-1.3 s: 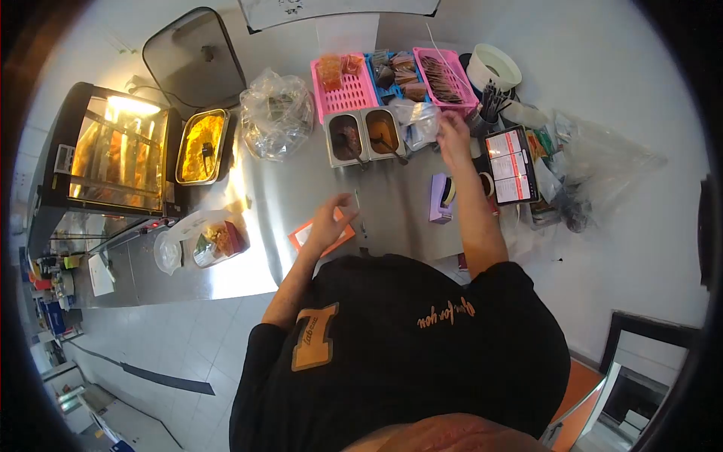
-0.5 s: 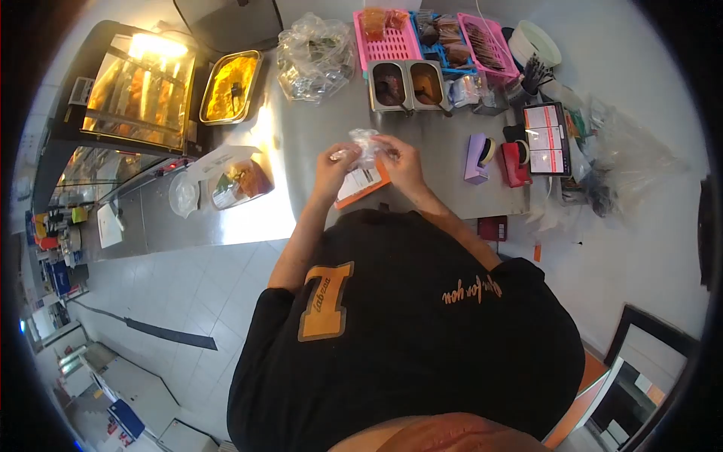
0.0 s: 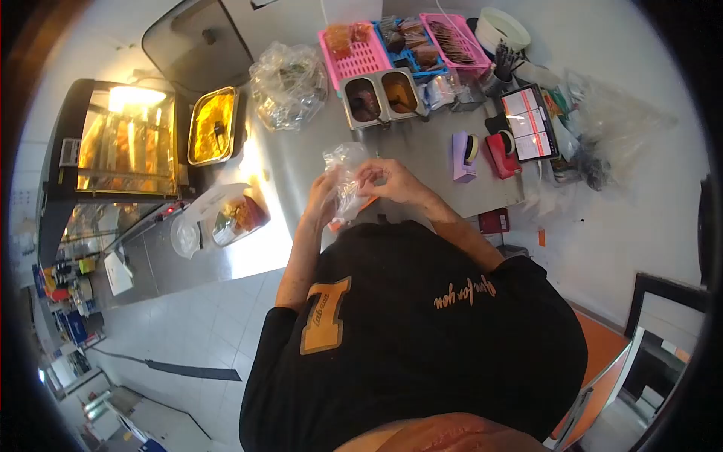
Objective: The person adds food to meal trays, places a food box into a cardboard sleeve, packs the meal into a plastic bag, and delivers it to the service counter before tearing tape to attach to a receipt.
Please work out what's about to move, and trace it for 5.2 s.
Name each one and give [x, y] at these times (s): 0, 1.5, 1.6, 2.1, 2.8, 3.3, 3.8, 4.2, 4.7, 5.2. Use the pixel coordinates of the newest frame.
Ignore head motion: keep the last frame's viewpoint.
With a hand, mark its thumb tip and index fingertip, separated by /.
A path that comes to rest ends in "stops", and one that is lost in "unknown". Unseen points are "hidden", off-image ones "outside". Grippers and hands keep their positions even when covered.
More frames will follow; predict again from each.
orange food box with white label: [352, 208] [352, 208] [352, 208] [352, 208] [353, 205] [335, 228] [332, 229] [336, 206] [336, 206] hidden
clear pack of plastic disposables: [346, 179] [451, 89] [446, 86] [441, 90] stops
small clear plastic packet: hidden hidden [323, 182] [338, 171] [374, 173] [347, 184] hidden hidden hidden hidden
left hand: [335, 168]/[349, 168] [310, 203]/[285, 194] [303, 217]/[280, 211] [347, 172]/[345, 163] [348, 221]/[342, 189] [334, 209]/[334, 202] [338, 202]/[337, 189] [325, 208]/[305, 196] [435, 222]/[439, 202] [542, 247]/[552, 232]
right hand: [361, 191]/[357, 181] [424, 108]/[442, 91] [420, 108]/[432, 100] [416, 117]/[418, 97] [377, 185]/[379, 181] [333, 203]/[337, 195] [343, 199]/[348, 188] [419, 241]/[429, 236] [499, 311]/[505, 317] [502, 319]/[498, 318]

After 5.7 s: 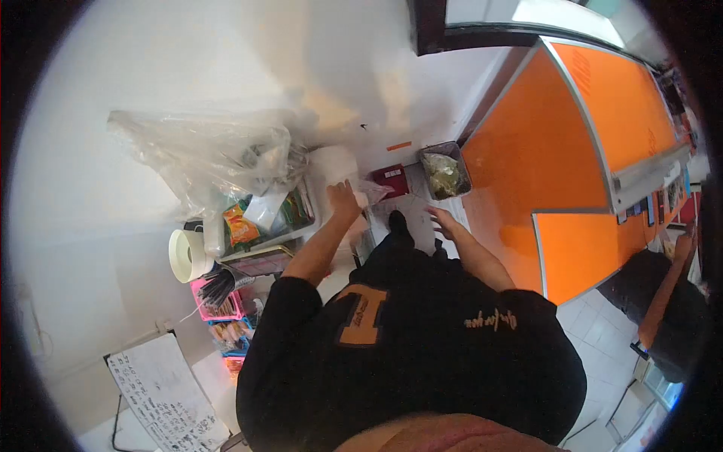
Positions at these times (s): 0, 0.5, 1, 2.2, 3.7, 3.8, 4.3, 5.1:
clear plastic carrier bag: [367, 190] [368, 178] [367, 173] [379, 171] [595, 288] [593, 284] [587, 275] [618, 306]
left hand: [360, 205]/[345, 186] [344, 198]/[328, 192] [348, 194]/[338, 178] [366, 195]/[351, 160] [554, 257]/[556, 258] [555, 258]/[555, 259] [574, 292]/[571, 283] [608, 310]/[620, 302]
right hand: [428, 208]/[424, 209] [368, 185]/[369, 186] [377, 160]/[387, 153] [352, 184]/[359, 180] [622, 322]/[616, 316] [621, 314]/[616, 317] [586, 301]/[585, 300] [621, 309]/[636, 305]

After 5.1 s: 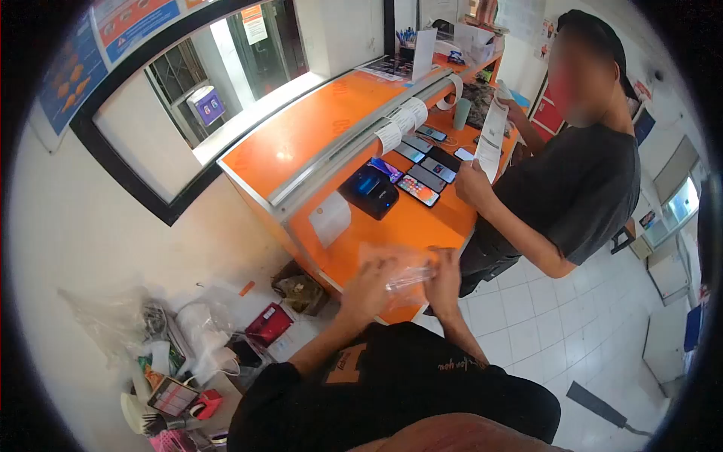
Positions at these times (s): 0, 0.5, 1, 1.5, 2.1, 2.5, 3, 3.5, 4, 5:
clear plastic carrier bag: [401, 271] [390, 271] [344, 341] [307, 396] outside outside outside outside outside outside
left hand: [386, 286]/[390, 267] [353, 286]/[349, 274] [291, 347]/[300, 340] [282, 411]/[287, 405] unknown
right hand: [423, 269]/[436, 248] [443, 280]/[452, 271] [403, 343]/[397, 340] [321, 376]/[314, 369] outside outside outside outside outside outside

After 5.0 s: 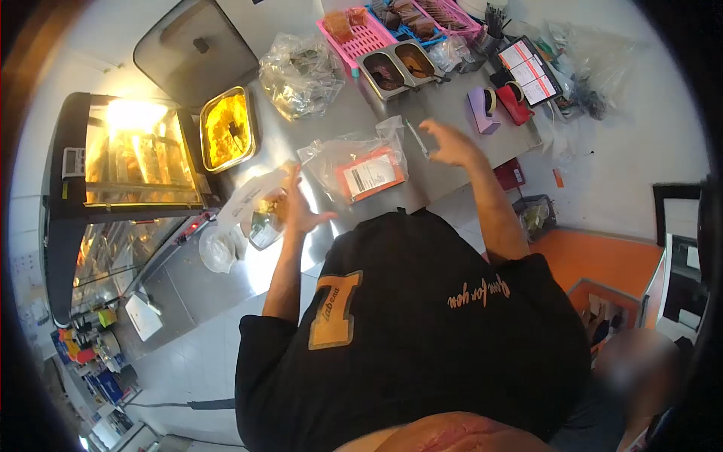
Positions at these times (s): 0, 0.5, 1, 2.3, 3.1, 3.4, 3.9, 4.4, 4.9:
orange food box with white label: [372, 175] [370, 185] [420, 141] [392, 171] [391, 164] [393, 180] stops
clear plastic carrier bag: [352, 164] [361, 159] [400, 134] [384, 160] [407, 172] [382, 160] [383, 155] [379, 165] [378, 165]
left hand: [339, 214]/[300, 169] [381, 180]/[379, 152] [395, 119]/[391, 104] [391, 153]/[383, 162] [398, 169]/[399, 160] [389, 176]/[387, 174] [385, 178]/[383, 172] [391, 168]/[393, 173] [389, 167]/[393, 173]
right hand: [420, 153]/[420, 124] [354, 170]/[362, 153] [417, 160]/[432, 126] [464, 47]/[462, 46] [400, 156]/[398, 150] [409, 163]/[404, 161] [410, 171]/[408, 174] [396, 162]/[394, 165] [394, 162]/[394, 166]

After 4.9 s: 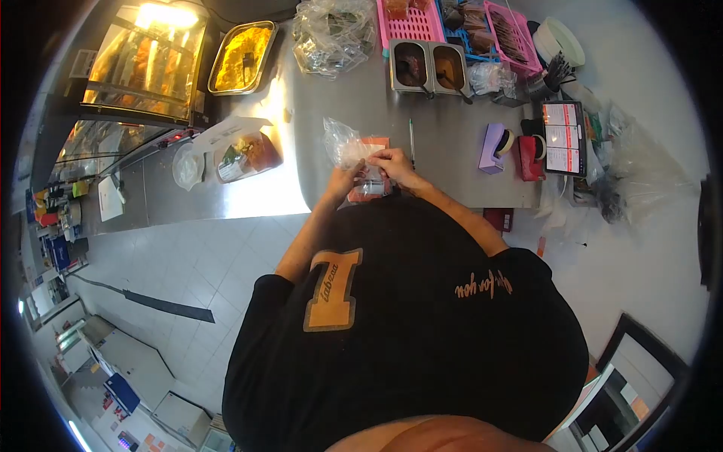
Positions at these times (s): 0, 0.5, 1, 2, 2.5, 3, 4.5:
orange food box with white label: [369, 172] [369, 172] [369, 172] [369, 172] [359, 159] [375, 155] [451, 391]
clear plastic carrier bag: [354, 153] [352, 153] [352, 152] [349, 152] [350, 143] [364, 129] [455, 404]
left hand: [362, 159]/[365, 167] [362, 158]/[366, 166] [363, 158]/[366, 165] [361, 156]/[365, 162] [348, 159]/[347, 150] [360, 138]/[365, 132] [432, 349]/[452, 342]
right hand: [370, 158]/[369, 161] [372, 157]/[370, 158] [372, 158]/[371, 159] [372, 166]/[377, 166] [378, 152]/[384, 142] [398, 240]/[408, 228] [488, 450]/[487, 442]

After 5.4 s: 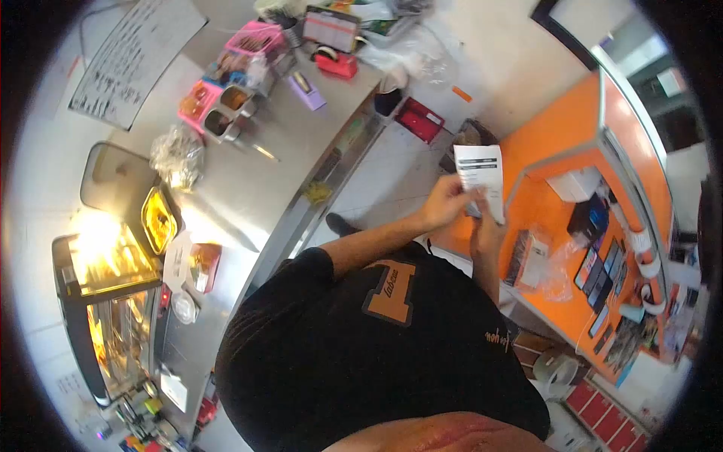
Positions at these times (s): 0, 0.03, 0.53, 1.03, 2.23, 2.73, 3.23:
white printed receipt: [480, 177] [462, 173] [233, 163] [255, 134] [250, 134] [262, 108] [416, 142]
piece of clear tape: hidden hidden hidden hidden [325, 103] [329, 117] [441, 173]
left hand: [475, 191]/[483, 185] [463, 178]/[471, 176] [233, 162]/[238, 159] [254, 134]/[258, 133] [235, 139]/[248, 130] [247, 111]/[262, 102] [399, 127]/[419, 130]
right hand: [477, 201]/[484, 192] [459, 193]/[467, 183] [310, 85]/[314, 87] [326, 107]/[330, 104] [322, 102]/[325, 99] [329, 114]/[331, 116] [436, 172]/[441, 179]

